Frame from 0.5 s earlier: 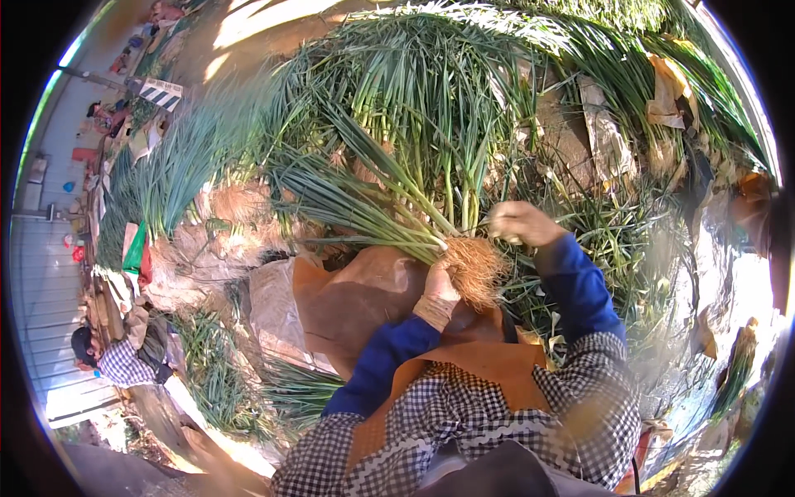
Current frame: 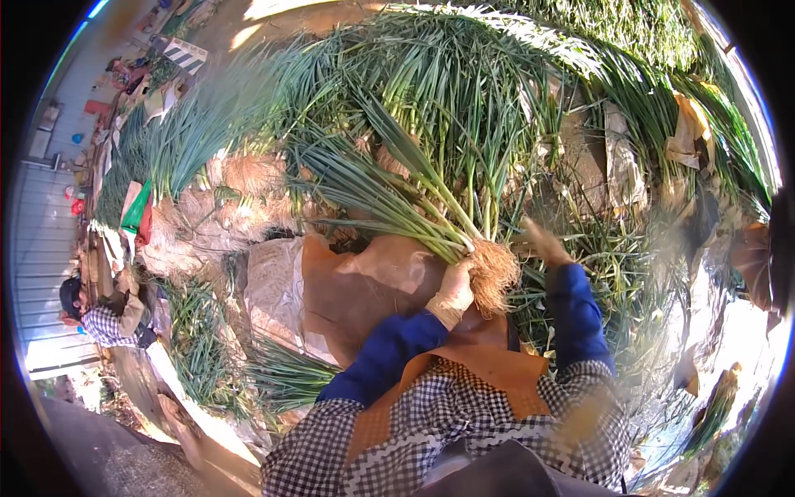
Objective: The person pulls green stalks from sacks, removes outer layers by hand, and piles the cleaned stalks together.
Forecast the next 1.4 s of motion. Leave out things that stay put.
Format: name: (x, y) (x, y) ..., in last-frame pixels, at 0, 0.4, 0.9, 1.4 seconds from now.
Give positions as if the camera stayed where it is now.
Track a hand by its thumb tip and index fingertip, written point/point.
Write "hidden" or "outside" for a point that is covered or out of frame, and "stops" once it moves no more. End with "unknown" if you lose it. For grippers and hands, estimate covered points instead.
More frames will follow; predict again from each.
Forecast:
bunch of green stalks with roots: (432, 224) (455, 219) (440, 209) (448, 214)
left hand: (476, 256)/(483, 248) (489, 283)/(494, 264) (479, 250)/(491, 251) (479, 253)/(487, 259)
right hand: (527, 220)/(518, 225) (473, 262)/(475, 216) (454, 190)/(452, 169) (525, 63)/(517, 60)

